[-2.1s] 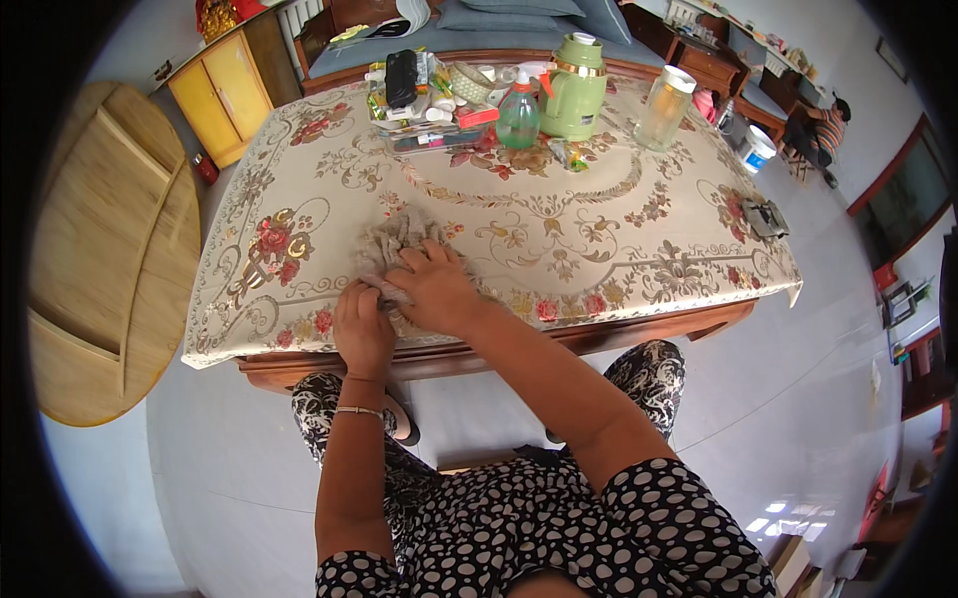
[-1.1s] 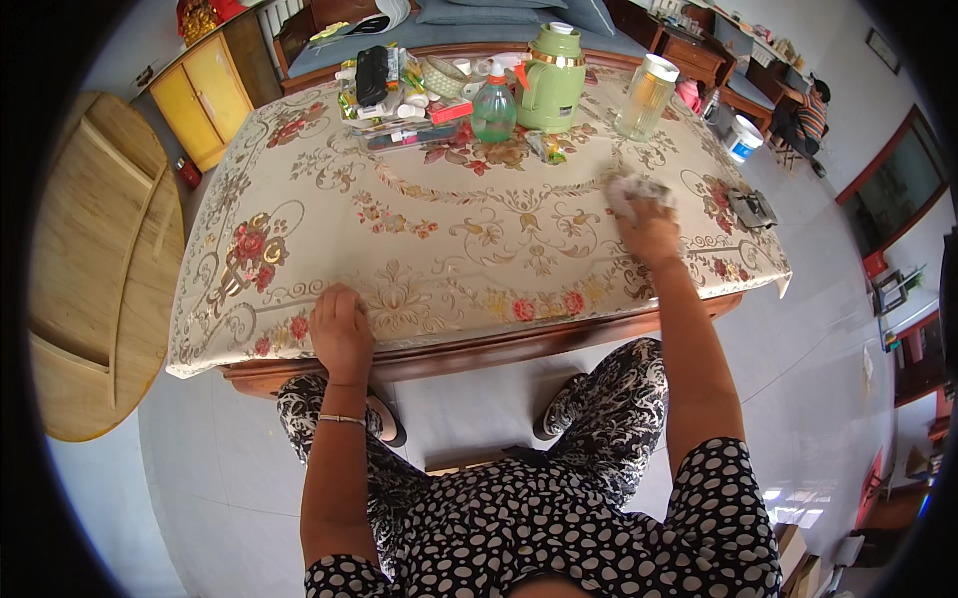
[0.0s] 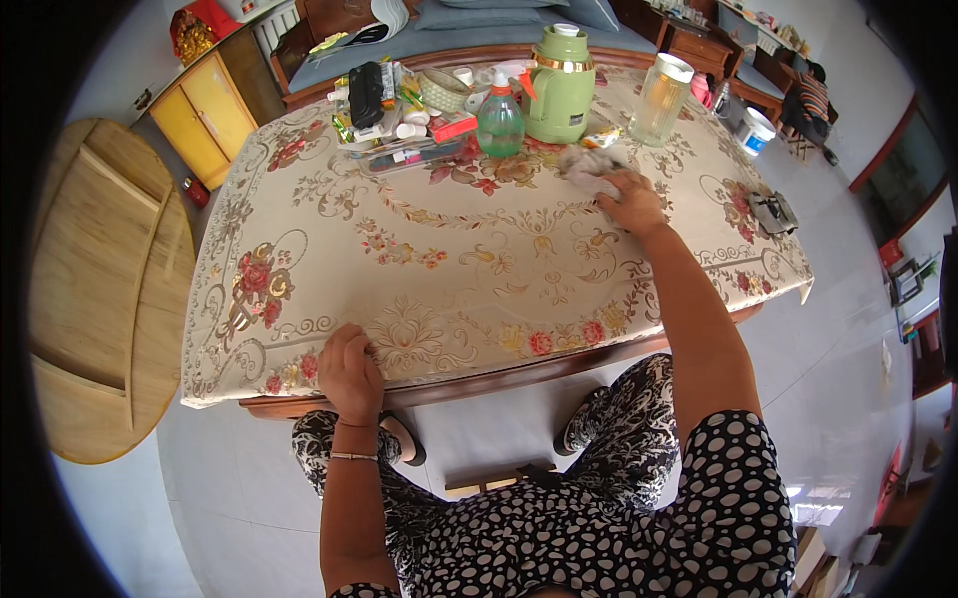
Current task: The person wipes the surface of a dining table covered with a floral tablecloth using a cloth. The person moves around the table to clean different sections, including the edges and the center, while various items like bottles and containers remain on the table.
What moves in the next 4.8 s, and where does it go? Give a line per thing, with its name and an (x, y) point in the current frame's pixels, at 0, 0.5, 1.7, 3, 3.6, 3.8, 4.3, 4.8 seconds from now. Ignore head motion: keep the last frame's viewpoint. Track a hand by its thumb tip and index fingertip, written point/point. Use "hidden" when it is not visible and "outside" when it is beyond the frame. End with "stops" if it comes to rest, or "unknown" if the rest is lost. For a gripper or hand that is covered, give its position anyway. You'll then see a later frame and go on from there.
grey-beige wiping cloth: (594, 170) (538, 179) (709, 214) (464, 186) (713, 208) (704, 229) (535, 260) (360, 319)
small orange and white snack packet: (602, 139) (627, 138) stops
left hand: (358, 350)/(364, 341) (362, 347)/(365, 338) (368, 343)/(367, 336) (367, 347)/(369, 341) (363, 348)/(366, 340) (366, 348)/(367, 339) (375, 340)/(371, 333) (343, 337)/(325, 324)
right hand: (600, 196)/(606, 176) (521, 214)/(531, 185) (679, 234)/(698, 218) (476, 214)/(474, 188) (699, 229)/(713, 214) (691, 256)/(707, 236) (535, 311)/(536, 278) (389, 368)/(371, 333)

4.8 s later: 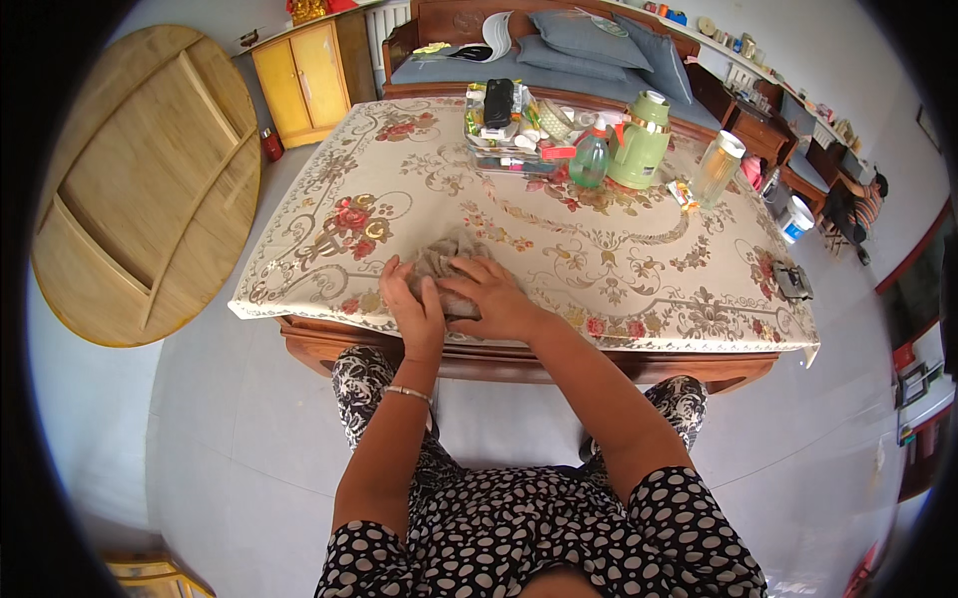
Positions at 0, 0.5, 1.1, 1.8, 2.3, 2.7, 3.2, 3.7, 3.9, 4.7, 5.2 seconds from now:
grey-beige wiping cloth: (449, 272) (478, 262) (326, 236) (265, 280) (405, 277) (559, 286) (480, 273) (281, 285) (283, 281) (564, 294) (449, 231)
left hand: (430, 282)/(419, 267) (525, 297)/(517, 264) (359, 235)/(341, 221) (303, 263)/(283, 250) (435, 289)/(418, 264) (603, 316)/(600, 283) (518, 304)/(510, 277) (318, 268)/(302, 256) (332, 272)/(316, 262) (610, 333)/(597, 306) (488, 247)/(478, 221)
right hand: (458, 321)/(453, 287) (529, 426)/(532, 424) (539, 421)/(539, 409) (526, 435)/(525, 420) (522, 432)/(521, 417) (519, 426)/(507, 405) (542, 415)/(538, 399) (546, 419)/(541, 404) (543, 424)/(537, 407) (535, 423)/(516, 396) (546, 423)/(546, 407)

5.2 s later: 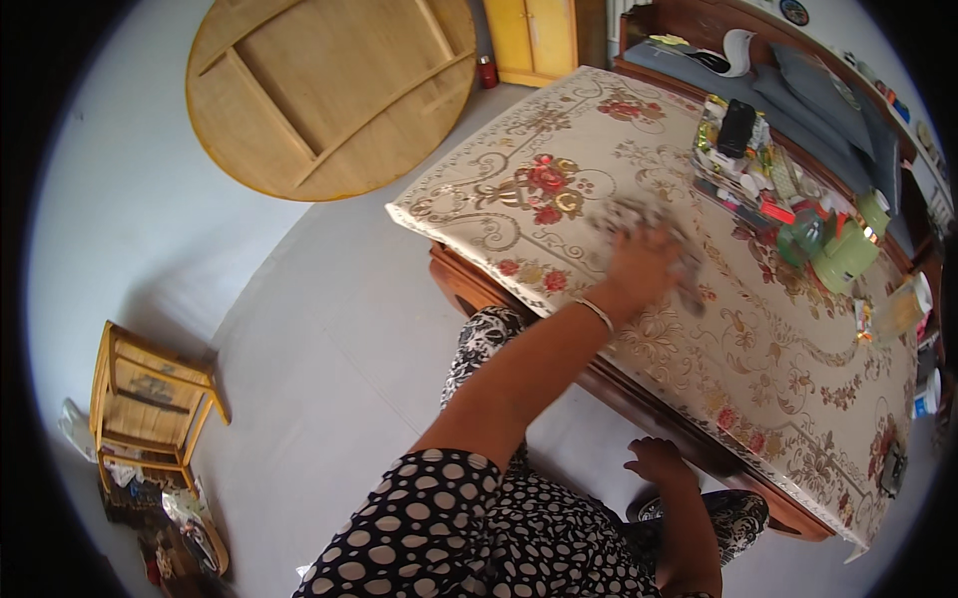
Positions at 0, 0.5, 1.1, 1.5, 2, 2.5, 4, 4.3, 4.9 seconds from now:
grey-beige wiping cloth: (647, 239) (473, 177) (513, 155) (644, 177) (685, 227) (760, 294) (515, 175) (561, 204) (785, 390)
left hand: (677, 276)/(679, 245) (512, 180)/(500, 161) (549, 159)/(538, 144) (668, 203)/(663, 180) (711, 256)/(706, 227) (776, 328)/(781, 299) (519, 183)/(512, 162) (577, 229)/(578, 199) (772, 446)/(798, 424)
right hand: (625, 468)/(635, 453) (616, 473)/(624, 459) (610, 480)/(613, 472) (608, 475)/(610, 471) (598, 472)/(596, 465) (592, 468)/(593, 466) (598, 463)/(604, 454) (593, 462)/(593, 461) (590, 443)/(591, 438)

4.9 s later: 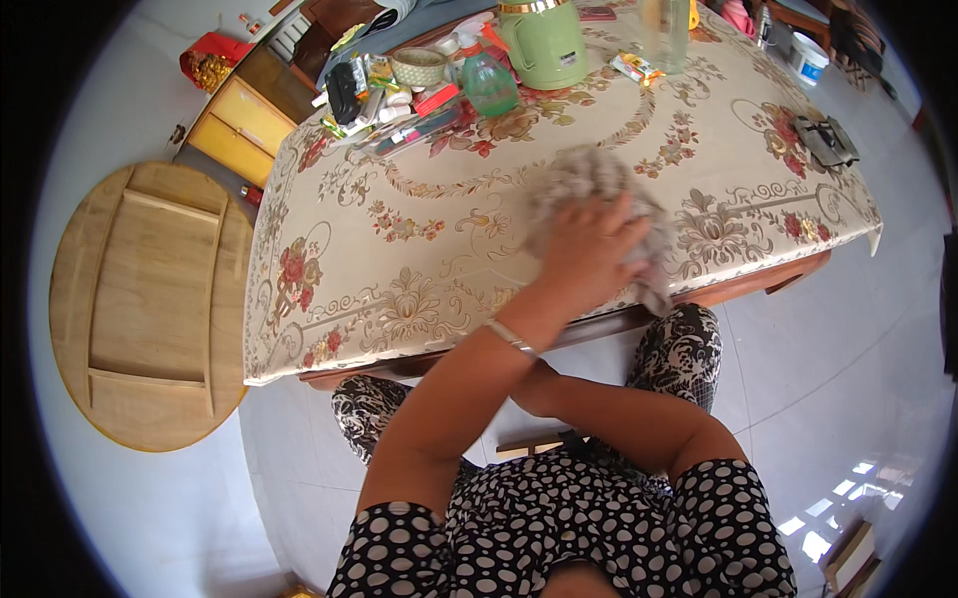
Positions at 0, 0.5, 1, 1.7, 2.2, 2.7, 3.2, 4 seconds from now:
grey-beige wiping cloth: (596, 212) (547, 184) (403, 181) (484, 277) (460, 214) (460, 157) (448, 238) (456, 199)
left hand: (640, 266)/(645, 223) (583, 209)/(582, 173) (427, 176)/(412, 159) (506, 319)/(511, 295) (475, 220)/(477, 194) (468, 160)/(466, 140) (458, 268)/(468, 239) (460, 203)/(468, 182)
right hand: (518, 398)/(518, 393) (531, 391)/(529, 378) (535, 394)/(536, 391) (538, 387)/(537, 384) (544, 397)/(543, 391) (537, 411)/(536, 406) (540, 392)/(539, 387) (539, 405)/(538, 400)

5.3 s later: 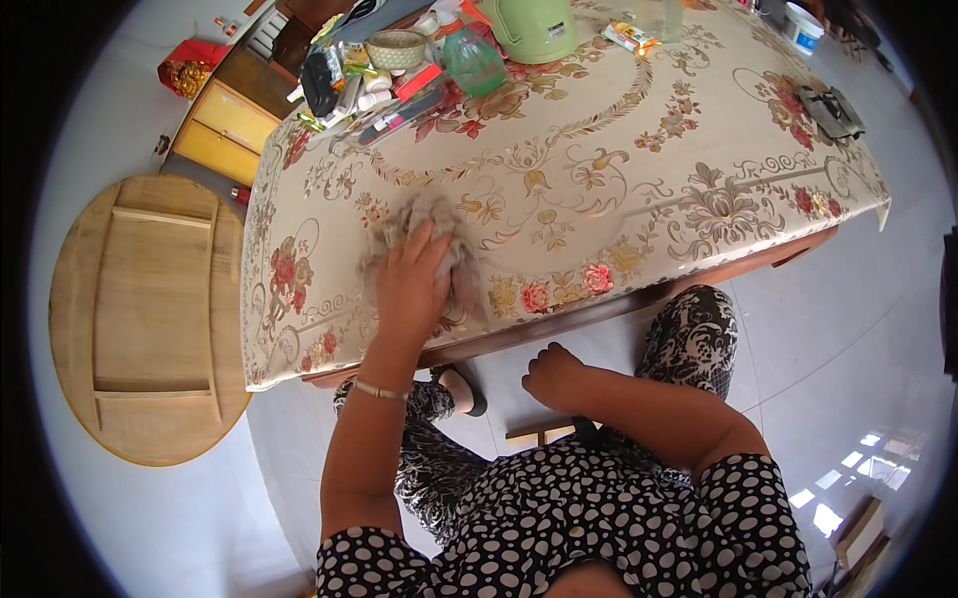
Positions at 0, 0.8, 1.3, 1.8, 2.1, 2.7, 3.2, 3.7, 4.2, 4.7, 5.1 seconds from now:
grey-beige wiping cloth: (425, 251) (440, 144) (446, 250) (449, 208) (446, 160) (458, 200) (475, 249) (494, 144) (503, 153) (486, 284) (487, 222)
left hand: (440, 277)/(445, 240) (447, 151)/(446, 131) (461, 296)/(474, 260) (463, 225)/(467, 192) (453, 162)/(451, 140) (467, 229)/(479, 193) (489, 282)/(510, 242) (506, 157)/(515, 128) (510, 174)/(521, 139) (492, 344)/(519, 305) (498, 242)/(513, 205)
right hand: (547, 391)/(544, 385) (539, 403)/(538, 396) (542, 385)/(539, 378) (544, 392)/(542, 385) (545, 394)/(543, 388) (542, 381)/(541, 376) (537, 390)/(535, 383) (537, 402)/(537, 395) (537, 382)/(537, 378) (521, 378)/(519, 373) (540, 394)/(539, 389)

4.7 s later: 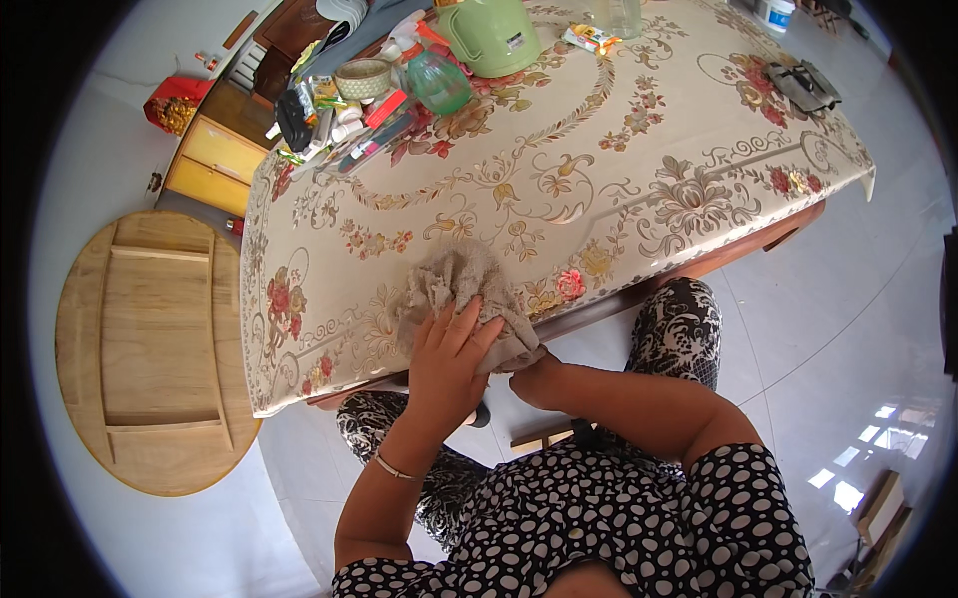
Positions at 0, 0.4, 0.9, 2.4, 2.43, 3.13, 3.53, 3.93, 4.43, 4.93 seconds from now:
grey-beige wiping cloth: (464, 299) (462, 239) (460, 165) (409, 174) (408, 172) (387, 287) (389, 325) (368, 236) (356, 205) (373, 274)
left hand: (476, 357)/(497, 317) (474, 258)/(485, 220) (466, 167)/(472, 143) (414, 177)/(413, 153) (413, 173)/(411, 149) (397, 308)/(399, 273) (398, 348)/(407, 316) (376, 240)/(374, 214) (362, 198)/(357, 179) (386, 287)/(384, 256)
right hand: (516, 386)/(515, 382) (535, 401)/(533, 396) (532, 411)/(531, 405) (533, 405)/(533, 401) (532, 405)/(533, 400) (535, 387)/(535, 383) (539, 399)/(538, 396) (539, 397)/(536, 391) (535, 402)/(534, 396) (533, 391)/(533, 387)

